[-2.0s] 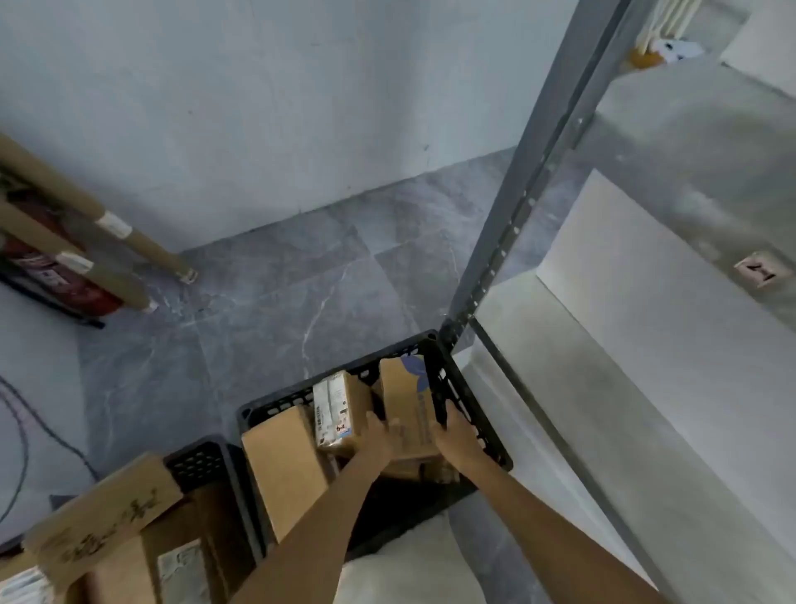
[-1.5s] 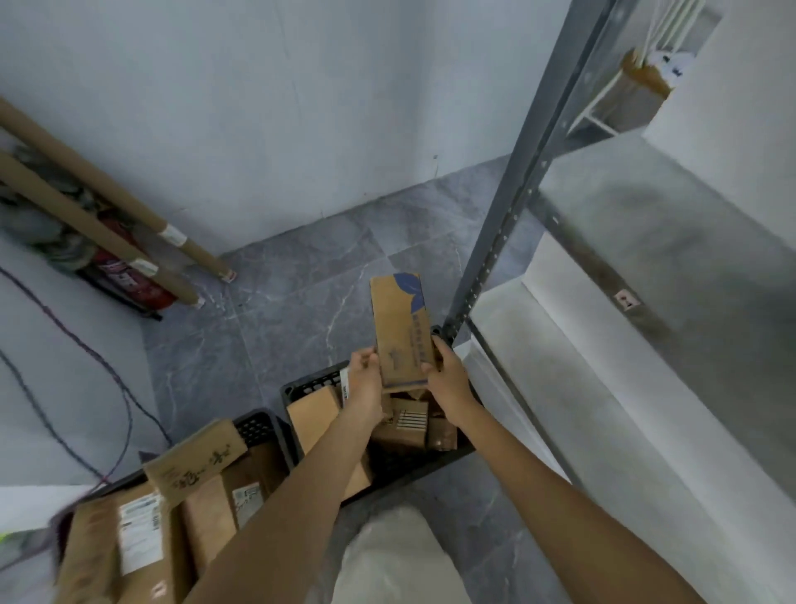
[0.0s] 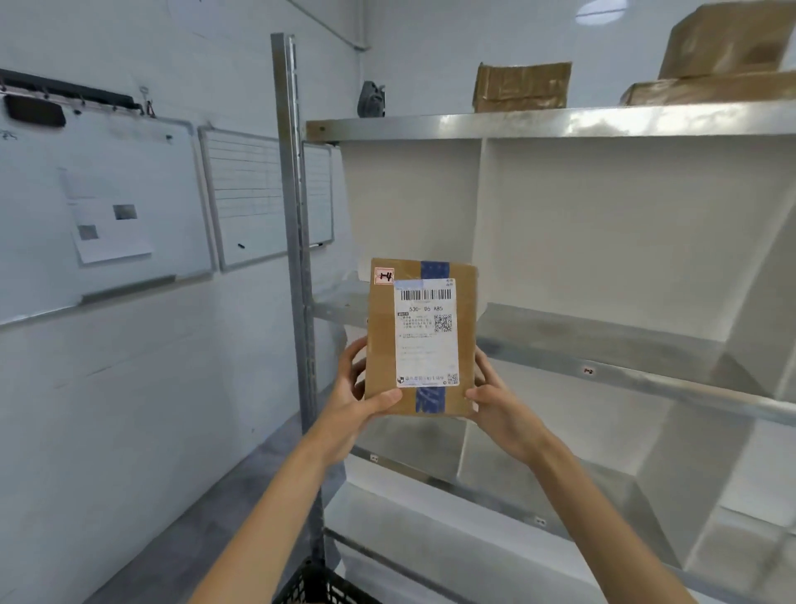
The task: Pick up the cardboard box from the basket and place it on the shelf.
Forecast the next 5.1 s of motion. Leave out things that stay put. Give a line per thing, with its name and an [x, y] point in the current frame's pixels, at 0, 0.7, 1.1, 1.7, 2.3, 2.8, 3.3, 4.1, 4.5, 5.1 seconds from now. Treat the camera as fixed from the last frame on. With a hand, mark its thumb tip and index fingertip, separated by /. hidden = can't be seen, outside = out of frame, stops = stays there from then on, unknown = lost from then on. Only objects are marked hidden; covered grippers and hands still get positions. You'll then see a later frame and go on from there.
cardboard box with blue tape: [422, 338] [514, 367] [563, 378] outside hidden hidden outside outside outside outside
left hand: [403, 396]/[374, 338] [490, 416]/[465, 367] [523, 407]/[514, 371] outside outside outside outside outside outside outside
right hand: [458, 395]/[459, 341] [553, 432]/[545, 366] [625, 392]/[598, 365] outside unknown

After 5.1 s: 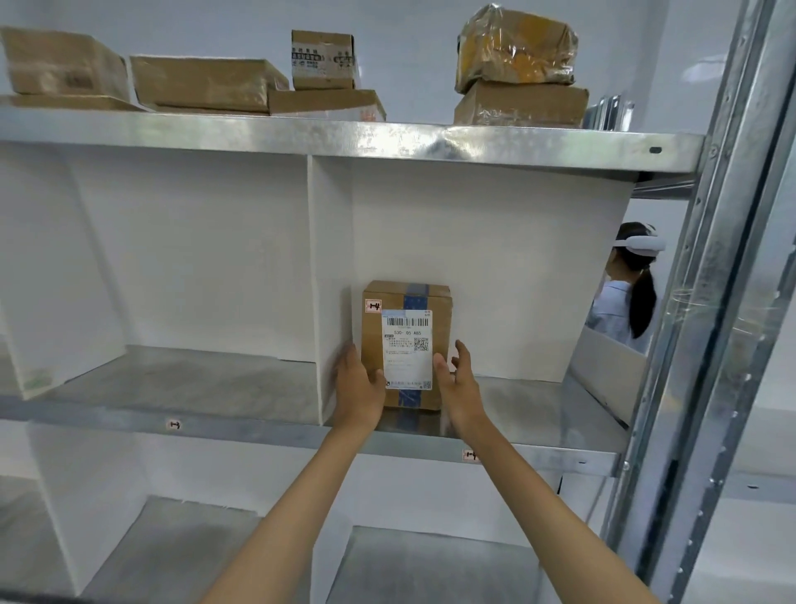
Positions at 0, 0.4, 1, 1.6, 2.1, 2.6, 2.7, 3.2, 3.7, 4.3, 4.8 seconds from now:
left hand: [377, 369]/[368, 345] [348, 349]/[344, 312] unknown
right hand: [437, 352]/[456, 337] [404, 340]/[415, 306] outside outside outside outside outside outside outside outside outside

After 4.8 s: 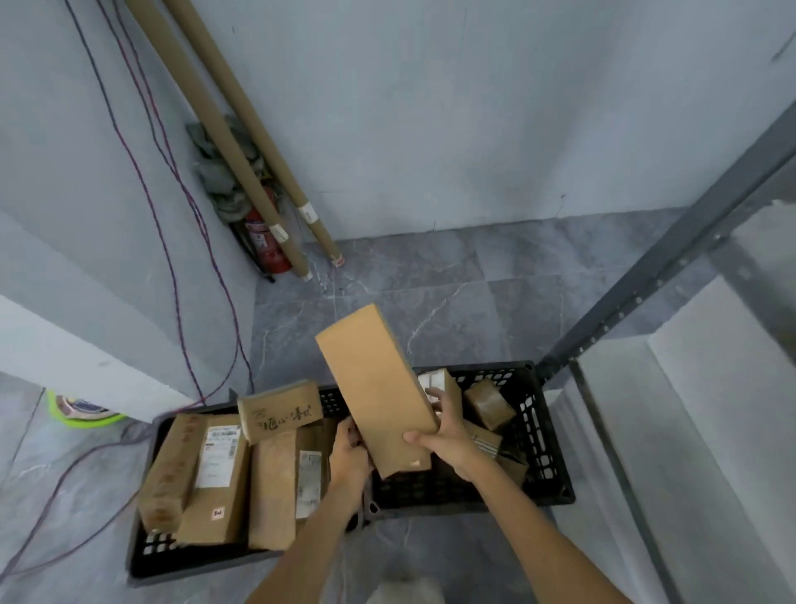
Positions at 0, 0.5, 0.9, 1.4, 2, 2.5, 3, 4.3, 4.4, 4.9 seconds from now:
long cardboard box marked 7022: [377, 390] outside hidden hidden hidden hidden hidden hidden hidden hidden
left hand: [360, 446]/[361, 418] outside unknown
right hand: [403, 436]/[423, 394] outside unknown

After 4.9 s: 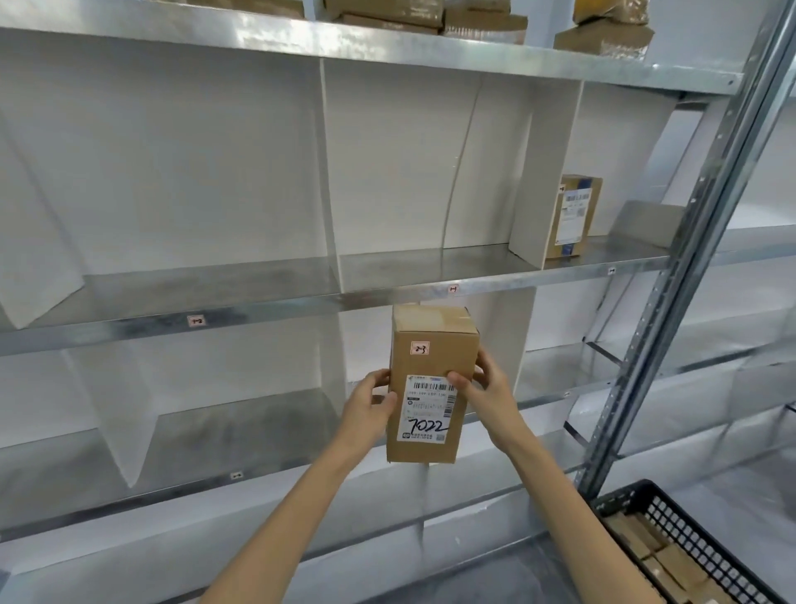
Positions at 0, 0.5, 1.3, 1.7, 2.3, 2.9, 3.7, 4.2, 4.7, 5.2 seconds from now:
long cardboard box marked 7022: [430, 384] [435, 376] [398, 365] [387, 363] stops
left hand: [395, 388]/[397, 370] [418, 392]/[431, 366] [371, 355]/[386, 359] [362, 359]/[376, 359] [349, 353]/[366, 352] [383, 368]/[394, 358] outside outside outside outside
right hand: [444, 368]/[461, 340] [448, 384]/[449, 356] [410, 369]/[413, 341] [398, 371]/[403, 341] [392, 370]/[398, 341] [435, 355]/[430, 344] outside/[209, 549] outside outside outside

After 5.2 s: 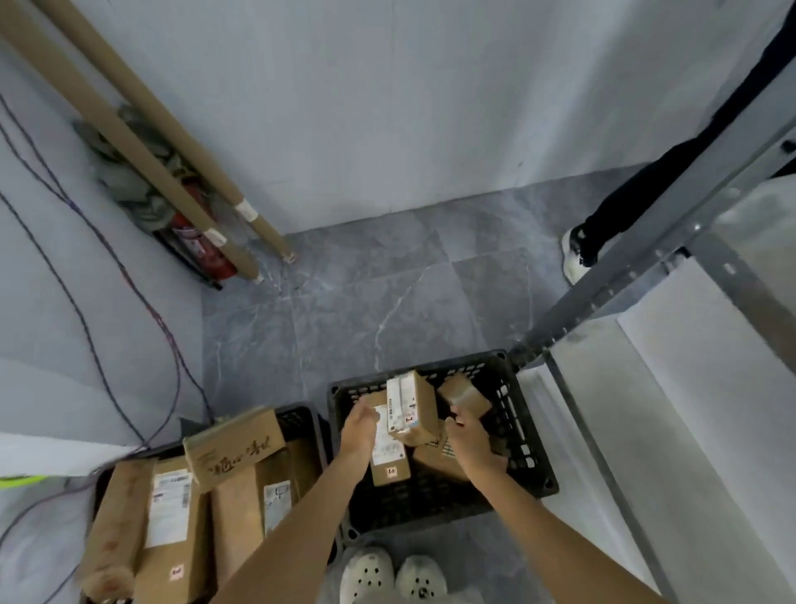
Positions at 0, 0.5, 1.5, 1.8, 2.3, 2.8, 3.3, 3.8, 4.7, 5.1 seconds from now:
left hand: [376, 413]/[375, 399] [394, 427]/[400, 418] unknown
right hand: [448, 419]/[452, 406] [416, 420]/[425, 407] unknown

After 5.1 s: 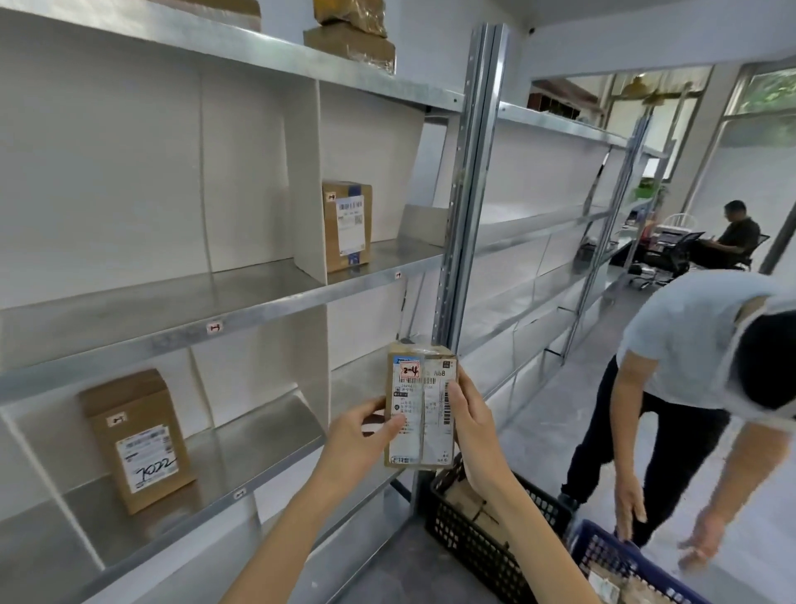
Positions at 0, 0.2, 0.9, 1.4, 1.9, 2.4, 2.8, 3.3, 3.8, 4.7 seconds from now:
small cardboard box with white label: [420, 407] [426, 388] [391, 348] [361, 372] [349, 375] stops
left hand: [402, 416]/[402, 396] [413, 393]/[410, 377] [389, 352]/[393, 342] [357, 351]/[359, 356] [349, 354]/[342, 362] [342, 354]/[335, 362] [346, 352]/[338, 362] [346, 335]/[338, 342] [362, 323]/[357, 316] outside/[177, 578]
right hand: [446, 382]/[442, 359] [449, 366]/[444, 350] [417, 347]/[410, 329] [371, 347]/[374, 348] [359, 352]/[360, 350] [353, 349]/[353, 348] [354, 347]/[352, 347] [366, 324]/[362, 328] [369, 316]/[359, 314] [232, 471]/[205, 482]

